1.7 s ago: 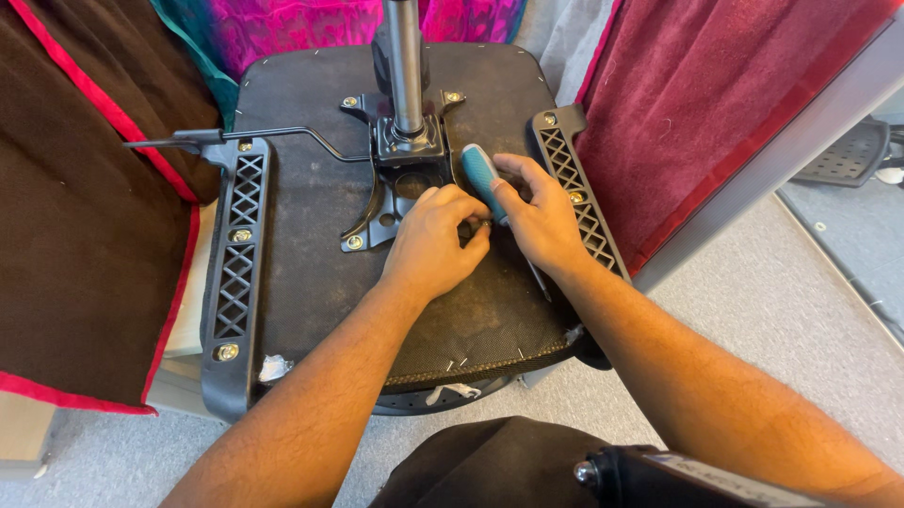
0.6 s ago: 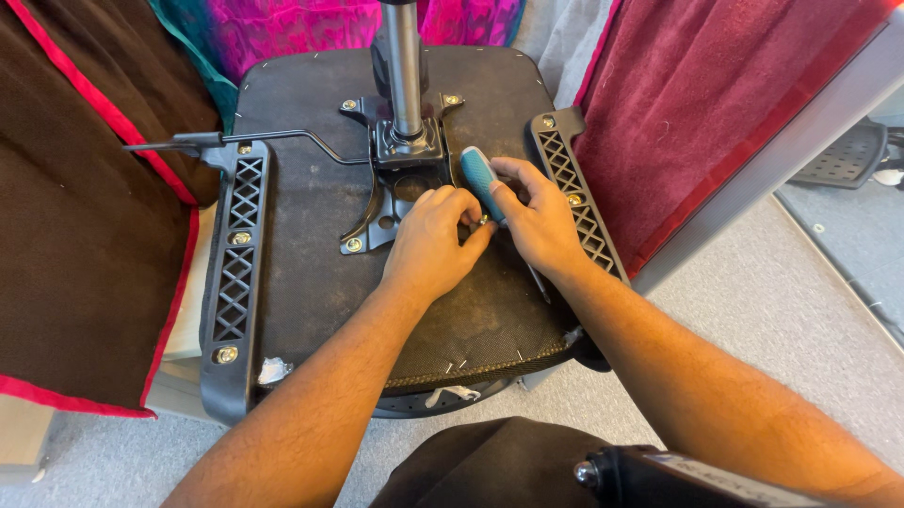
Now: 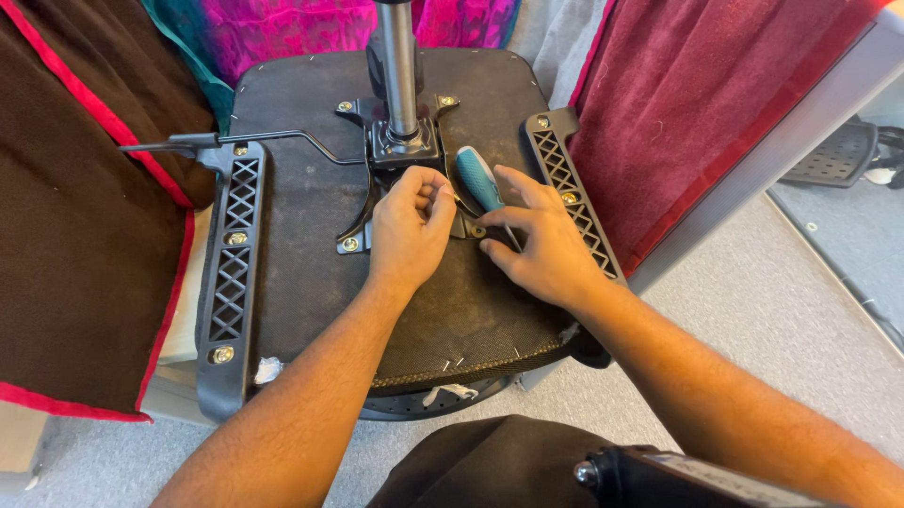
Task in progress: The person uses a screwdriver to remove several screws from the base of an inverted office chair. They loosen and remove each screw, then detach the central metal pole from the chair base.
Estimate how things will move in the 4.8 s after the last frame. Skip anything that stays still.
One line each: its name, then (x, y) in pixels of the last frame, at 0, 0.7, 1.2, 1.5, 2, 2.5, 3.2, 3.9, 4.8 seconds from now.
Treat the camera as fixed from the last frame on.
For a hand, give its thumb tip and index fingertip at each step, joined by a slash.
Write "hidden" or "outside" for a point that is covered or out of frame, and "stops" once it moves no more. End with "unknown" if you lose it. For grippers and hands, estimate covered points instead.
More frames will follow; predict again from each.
brass screw: (448, 192) (443, 191) (441, 191) (439, 191) (441, 192) (443, 196) (466, 202) (464, 209) (408, 185)
small metal washer: (477, 230) hidden hidden hidden hidden hidden (477, 200) (469, 206) hidden
left hand: (447, 189)/(444, 187) (443, 192)/(443, 185) (439, 188)/(439, 180) (434, 187)/(437, 179) (438, 190)/(437, 180) (442, 194)/(440, 185) (468, 207)/(462, 196) (473, 215)/(464, 208) (404, 183)/(401, 173)
right hand: (488, 248)/(485, 227) (488, 251)/(486, 241) (492, 251)/(484, 246) (493, 247)/(487, 241) (481, 269)/(479, 258) (486, 266)/(473, 253) (485, 198)/(479, 189) (480, 201)/(474, 194) (495, 182)/(496, 165)

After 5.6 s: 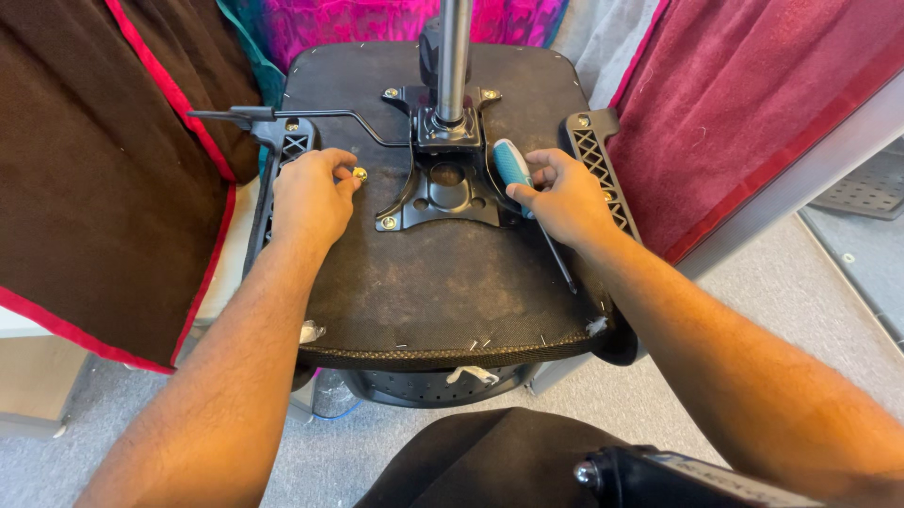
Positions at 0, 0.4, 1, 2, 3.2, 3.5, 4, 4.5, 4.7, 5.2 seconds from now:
teal-handled screwdriver: (525, 205) (525, 165) (292, 142) (292, 140) (276, 132) (289, 139) (287, 137) (330, 128) (327, 131) (320, 132)
left hand: (353, 182)/(352, 161) (357, 191)/(355, 173) (378, 223)/(379, 209) (378, 222)/(380, 212) (387, 221)/(391, 206) (386, 215)/(388, 204) (388, 217)/(385, 210) (391, 221)/(383, 213) (379, 224)/(389, 211) (384, 235)/(385, 218)
right hand: (513, 193)/(529, 163) (523, 132)/(521, 113) (377, 135)/(401, 43) (352, 126)/(370, 34) (360, 141)/(381, 47) (358, 132)/(362, 46) (355, 126)/(352, 58) (371, 97)/(366, 31) (353, 109)/(359, 36) (374, 100)/(364, 37)

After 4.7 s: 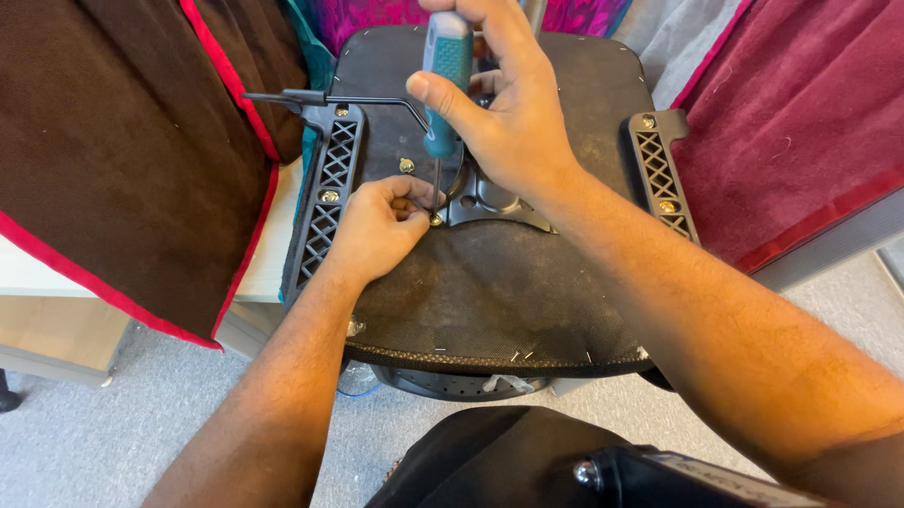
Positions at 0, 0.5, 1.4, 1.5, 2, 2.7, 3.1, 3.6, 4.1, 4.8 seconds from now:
right hand: (420, 91)/(436, 11) (444, 83)/(442, 12) (442, 88)/(448, 16) (431, 84)/(442, 19) (452, 81)/(449, 6) (454, 75)/(457, 9) (440, 95)/(456, 21) (451, 78)/(461, 4) (448, 86)/(464, 17) (437, 89)/(450, 12)

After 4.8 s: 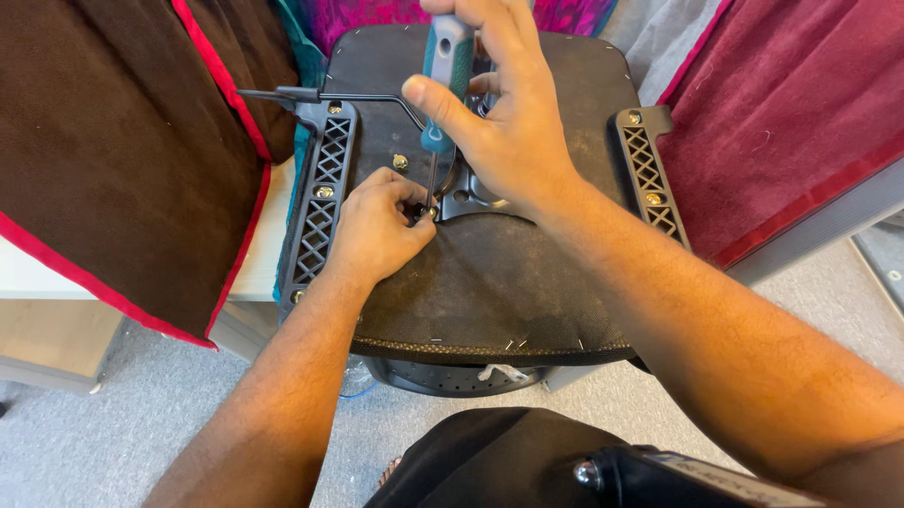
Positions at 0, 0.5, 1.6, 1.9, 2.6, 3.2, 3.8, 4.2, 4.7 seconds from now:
teal-handled screwdriver: (441, 117) (450, 120) (445, 115) (443, 119) (588, 138) (574, 196) (571, 198) stops
right hand: (432, 87)/(444, 11) (444, 80)/(452, 6) (434, 82)/(459, 7) (427, 93)/outside (584, 71)/(631, 25) (546, 157)/(554, 112) (543, 159)/(555, 113) (544, 160)/(556, 114) (543, 164)/(563, 117)

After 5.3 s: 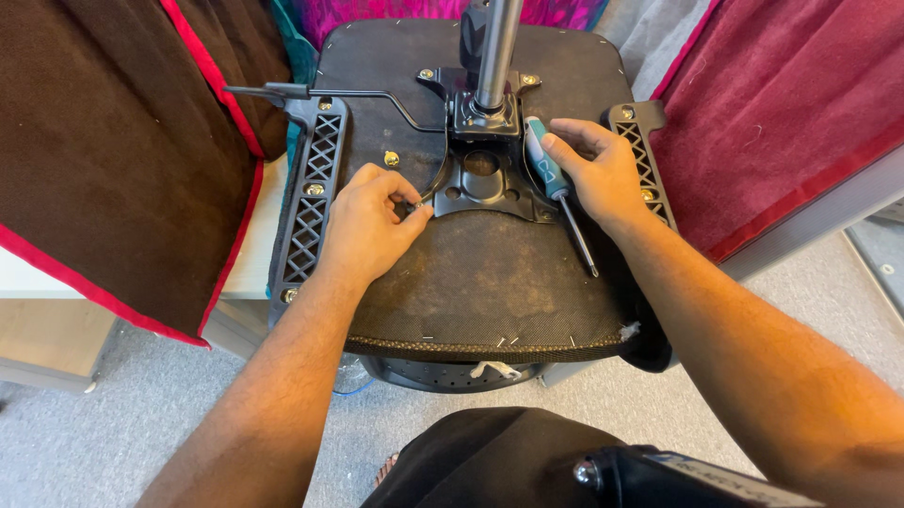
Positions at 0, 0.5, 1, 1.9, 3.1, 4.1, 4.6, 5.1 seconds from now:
brass screw: (424, 205) (421, 203) (420, 204) (426, 204) (422, 204) (421, 203) (424, 191) (400, 182)
left hand: (429, 214)/(412, 202) (426, 215)/(417, 198) (433, 209)/(405, 203) (427, 213)/(424, 199) (432, 210)/(404, 205) (429, 211)/(416, 191) (425, 193)/(404, 200) (399, 171)/(400, 175)
right hand: (547, 142)/(551, 125) (547, 139)/(545, 126) (545, 141)/(542, 128) (543, 144)/(542, 131) (541, 146)/(542, 131) (541, 146)/(542, 130) (541, 147)/(542, 131) (481, 182)/(482, 159)

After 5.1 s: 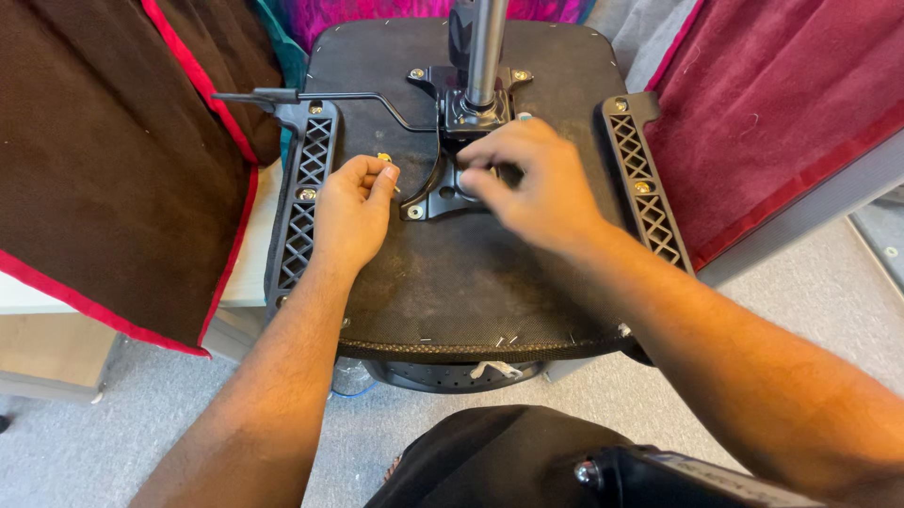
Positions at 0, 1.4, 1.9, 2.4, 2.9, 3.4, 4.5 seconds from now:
teal-handled screwdriver: (527, 121) (527, 121) (527, 121) (527, 121) (527, 121) (552, 186) (568, 154)
brass screw: (394, 183) (426, 182) (431, 180) (425, 187) (399, 176) (397, 183) hidden
small metal washer: (415, 212) (432, 179) (435, 179) hidden hidden hidden hidden
left hand: (392, 173)/(393, 176) (426, 188)/(417, 183) (428, 187)/(427, 179) (425, 186)/(423, 182) (398, 178)/(403, 173) (384, 177)/(395, 169) (429, 134)/(407, 100)
right hand: (473, 182)/(474, 159) (433, 183)/(434, 188) (436, 183)/(437, 188) (431, 197)/(428, 198) (474, 170)/(471, 164) (534, 163)/(561, 130) (568, 115)/(558, 109)

